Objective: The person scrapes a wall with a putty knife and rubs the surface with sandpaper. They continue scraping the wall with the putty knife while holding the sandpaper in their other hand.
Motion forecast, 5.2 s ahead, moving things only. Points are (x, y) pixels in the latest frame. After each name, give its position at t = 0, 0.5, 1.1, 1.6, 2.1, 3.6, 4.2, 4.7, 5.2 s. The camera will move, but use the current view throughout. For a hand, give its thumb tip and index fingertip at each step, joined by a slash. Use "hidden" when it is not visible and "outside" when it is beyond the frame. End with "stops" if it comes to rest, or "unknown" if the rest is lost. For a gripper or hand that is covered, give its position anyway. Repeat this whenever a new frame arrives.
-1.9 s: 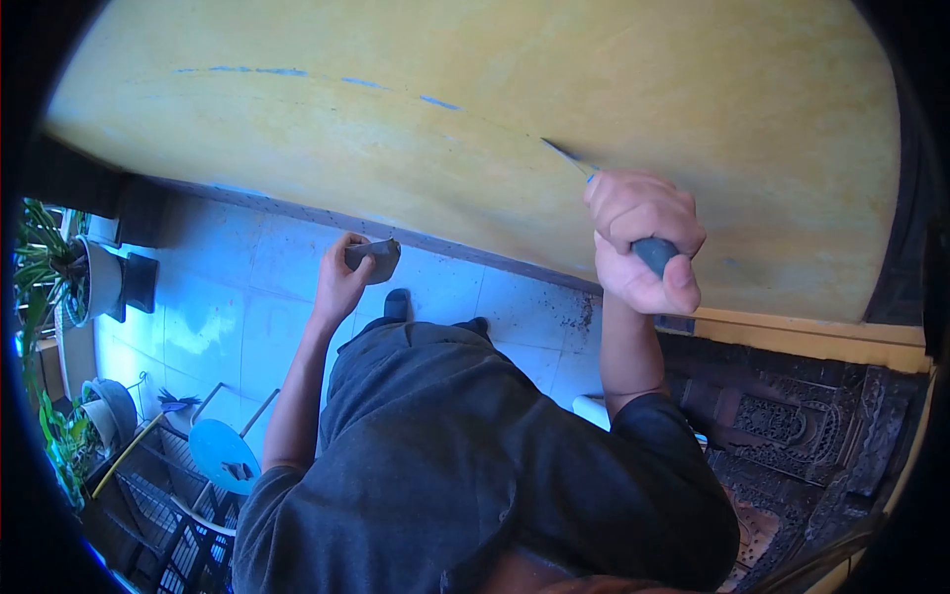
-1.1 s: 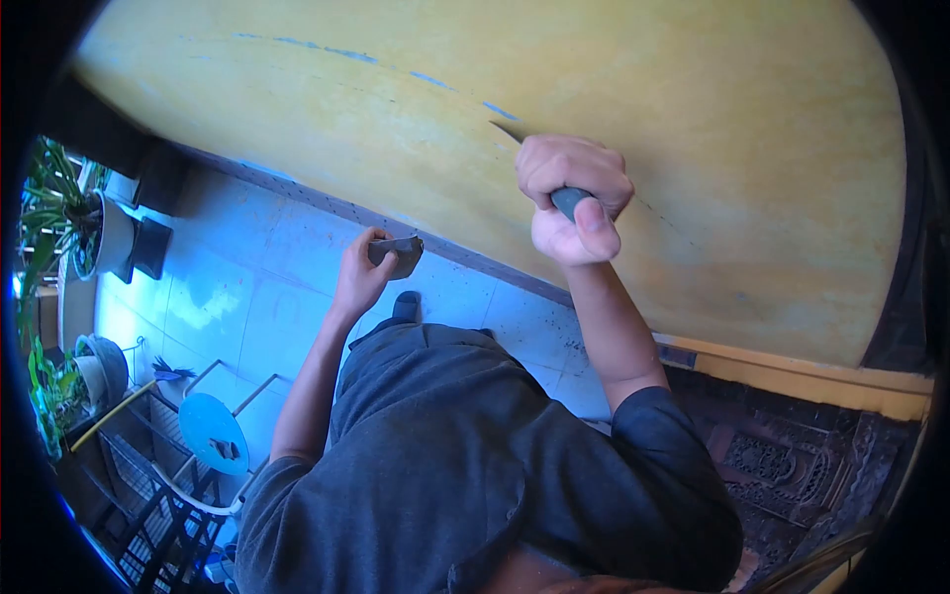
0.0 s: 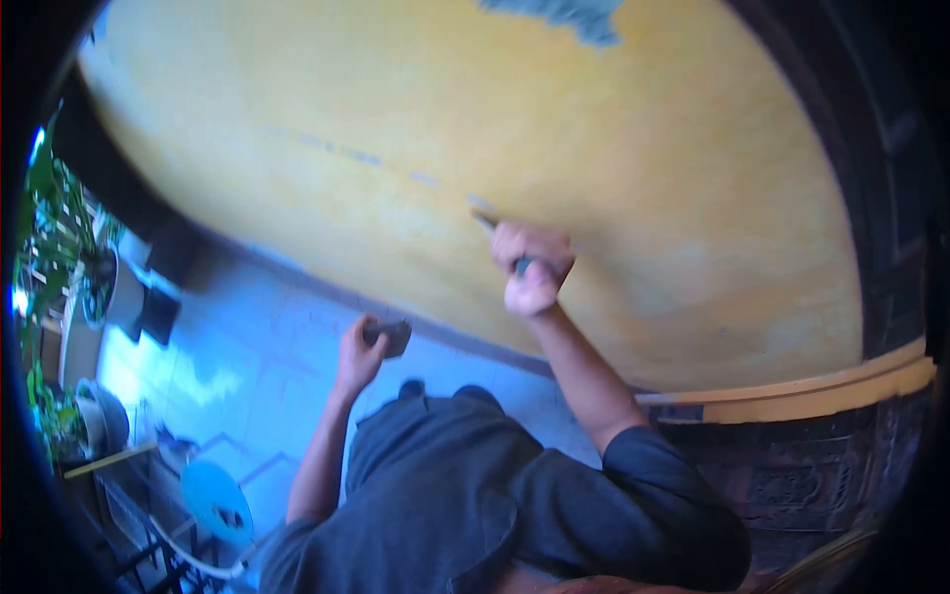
putty knife with dark handle: (500, 236) (597, 337) (574, 387) (575, 404) (596, 126) (573, 36) (584, 46) (565, 40) (605, 7)
folded gray sandpaper: (390, 339) (387, 333) (420, 344) (405, 266) (312, 136) stops
left hand: (383, 336)/(378, 327) (378, 331)/(374, 320) (414, 343)/(405, 328) (395, 264)/(387, 247) (295, 132)/(287, 123) (290, 136)/(275, 127) stops
right hand: (532, 262)/(514, 271) (609, 317)/(605, 316) (591, 413)/(573, 408) (576, 434)/(580, 412) (562, 196)/(608, 146) (522, 100)/(583, 44) (533, 114)/(593, 60) (529, 101)/(584, 46) (560, 71)/(621, 19)

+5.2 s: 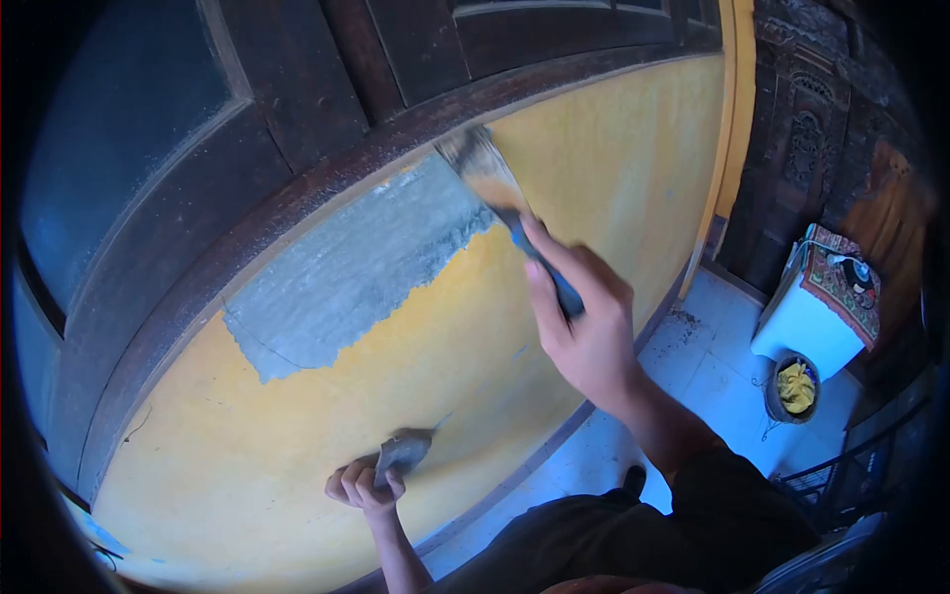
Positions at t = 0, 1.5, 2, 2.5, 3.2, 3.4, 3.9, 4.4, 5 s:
putty knife with dark handle: (508, 214) (474, 321) (509, 409) (589, 359) (535, 363) (441, 349) (451, 268) (451, 276) (454, 277)
folded gray sandpaper: (401, 454) (400, 457) (446, 461) (571, 380) (586, 348) (598, 347) (602, 352) (612, 340) (612, 341)
left hand: (388, 465)/(370, 474) (388, 466)/(369, 475) (430, 475)/(416, 475) (572, 411)/(551, 408) (549, 400)/(518, 388) (458, 375)/(433, 399) (474, 290)/(436, 335) (473, 300)/(442, 353) (473, 301)/(445, 353)
right hand: (535, 269)/(532, 216) (488, 374)/(498, 366) (538, 440)/(530, 440) (600, 391)/(593, 384) (605, 358)/(593, 352) (616, 349)/(604, 351) (618, 350)/(607, 354) (627, 336)/(616, 342) (628, 335)/(618, 343)

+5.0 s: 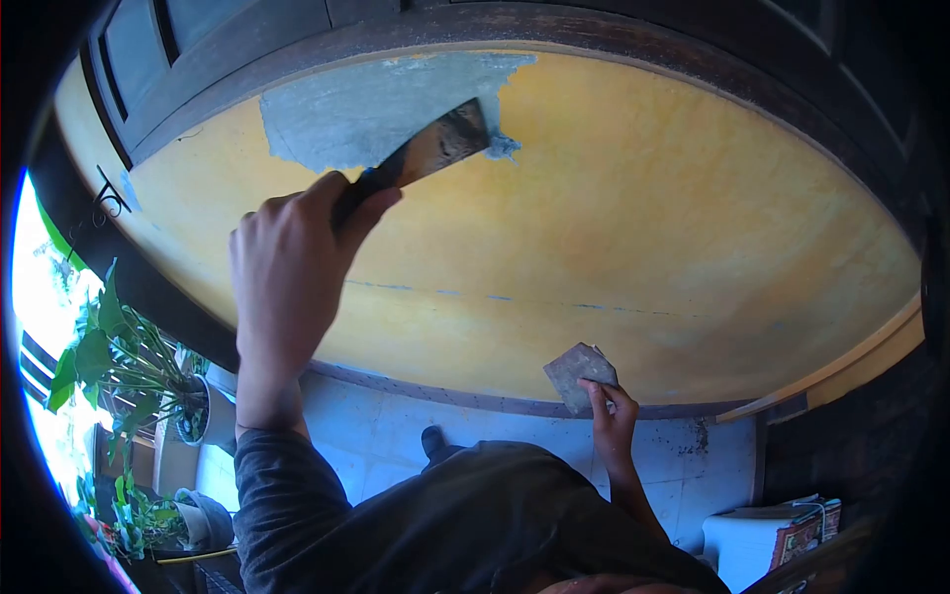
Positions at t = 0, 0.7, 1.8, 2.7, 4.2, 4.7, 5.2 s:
putty knife with dark handle: (398, 168) (398, 170) (425, 178) (403, 136) (411, 155) (386, 164) (427, 162)
left hand: (390, 196)/(343, 216) (396, 197)/(344, 219) (415, 207)/(362, 233) (385, 164)/(325, 173) (396, 189)/(334, 212) (387, 191)/(334, 212) (417, 194)/(358, 214)

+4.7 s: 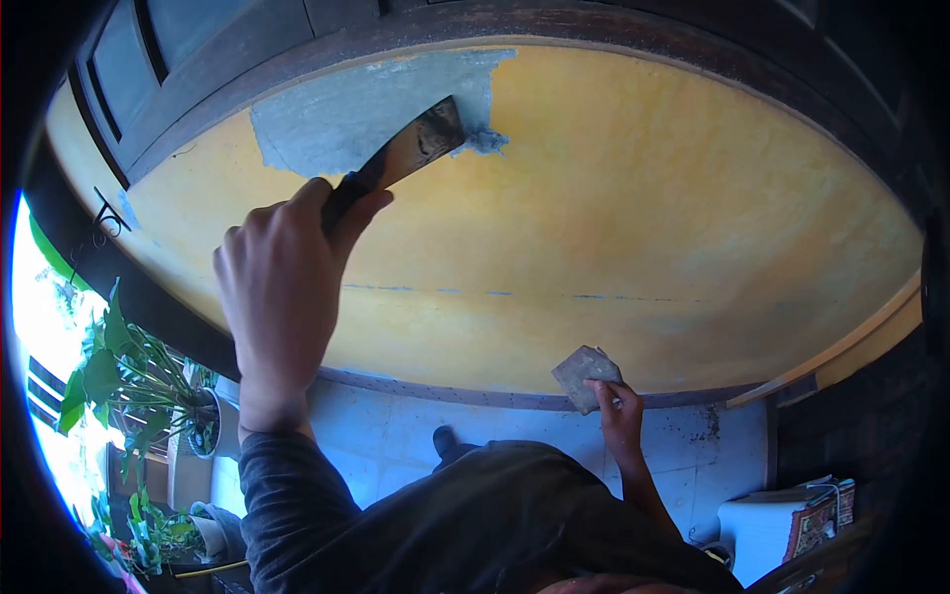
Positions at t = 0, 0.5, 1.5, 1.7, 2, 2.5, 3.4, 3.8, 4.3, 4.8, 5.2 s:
putty knife with dark handle: (380, 169) (420, 165) (421, 173) (383, 187) (402, 172) (379, 180) (387, 169) (403, 165) (404, 167) (375, 126) (360, 109)
folded gray sandpaper: (586, 377) (587, 381) (644, 151) (633, 160) stops
left hand: (382, 196)/(331, 220) (412, 197)/(355, 220) (420, 205)/(360, 230) (387, 215)/(328, 246) (396, 201)/(342, 221) (369, 205)/(326, 233) (379, 194)/(338, 218) (386, 195)/(341, 222) (391, 193)/(344, 218) (357, 149)/(304, 164) (345, 139)/(292, 153)
right hand: (598, 382)/(589, 381) (601, 388)/(593, 386) (684, 144)/(689, 127) (666, 146)/(673, 126) (670, 148)/(675, 129) (669, 147)/(676, 130) (668, 146)/(677, 129) (666, 143)/(673, 128) (666, 144)/(674, 129) (670, 147)/(678, 130) (673, 148)/(679, 131)

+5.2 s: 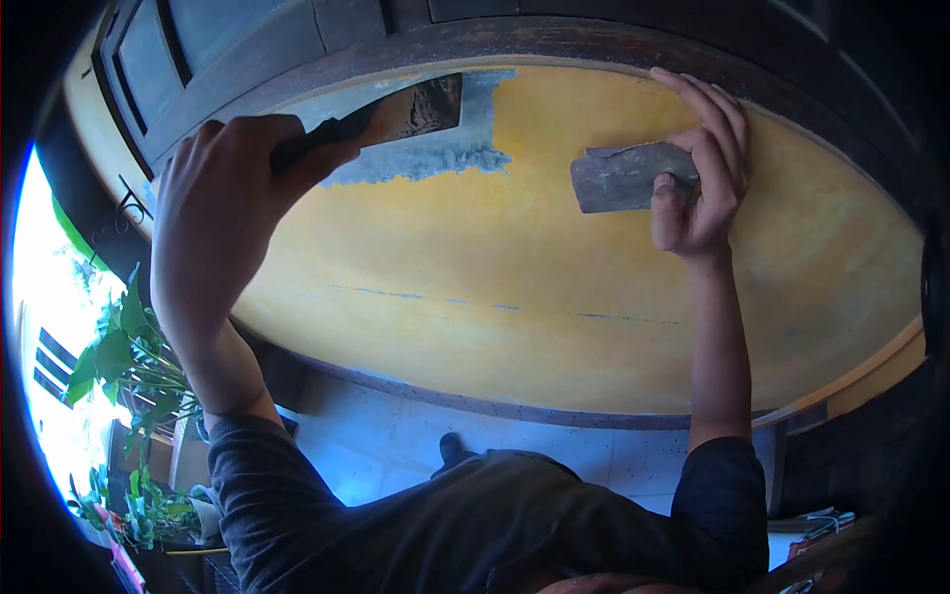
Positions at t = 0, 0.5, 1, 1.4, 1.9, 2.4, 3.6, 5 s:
putty knife with dark handle: (359, 126) (355, 126) (381, 125) (391, 132) (376, 135) (367, 132) (413, 146) (391, 135)
left hand: (343, 155)/(297, 165) (334, 149)/(288, 162) (365, 148)/(314, 161) (366, 158)/(316, 158) (358, 162)/(312, 161) (356, 161)/(305, 168) (391, 171)/(340, 168) (374, 164)/(322, 159)

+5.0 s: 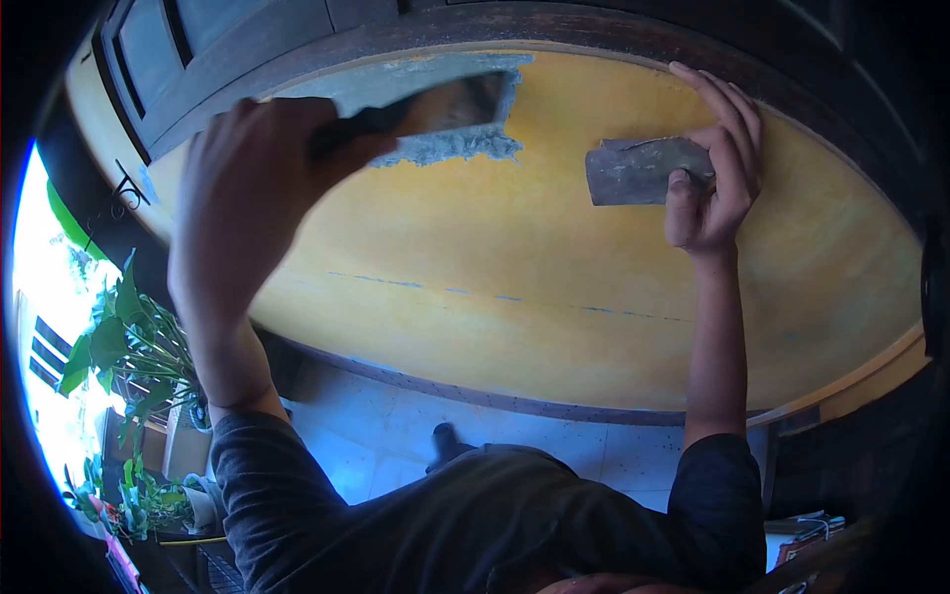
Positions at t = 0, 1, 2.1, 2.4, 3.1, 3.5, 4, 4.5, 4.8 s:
putty knife with dark handle: (401, 117) (415, 150) (393, 166) (397, 177) (408, 170) (424, 177) (321, 315) (311, 339) (317, 344)
folded gray sandpaper: (644, 171) (645, 170) (645, 170) (645, 170) (646, 168) (643, 168) (469, 375) (342, 348) (346, 361)
left hand: (382, 147)/(327, 140) (399, 180)/(341, 181) (390, 194)/(338, 208) (399, 202)/(343, 216) (399, 196)/(346, 199) (418, 201)/(367, 204) (322, 339)/(328, 345) (309, 361)/(319, 359) (315, 362)/(326, 369)
right hand: (681, 162)/(692, 143) (681, 158)/(692, 145) (679, 157)/(692, 144) (678, 159)/(692, 143) (680, 157)/(690, 140) (676, 157)/(695, 143) (480, 378)/(498, 371) (341, 360)/(351, 355) (346, 370)/(358, 368)

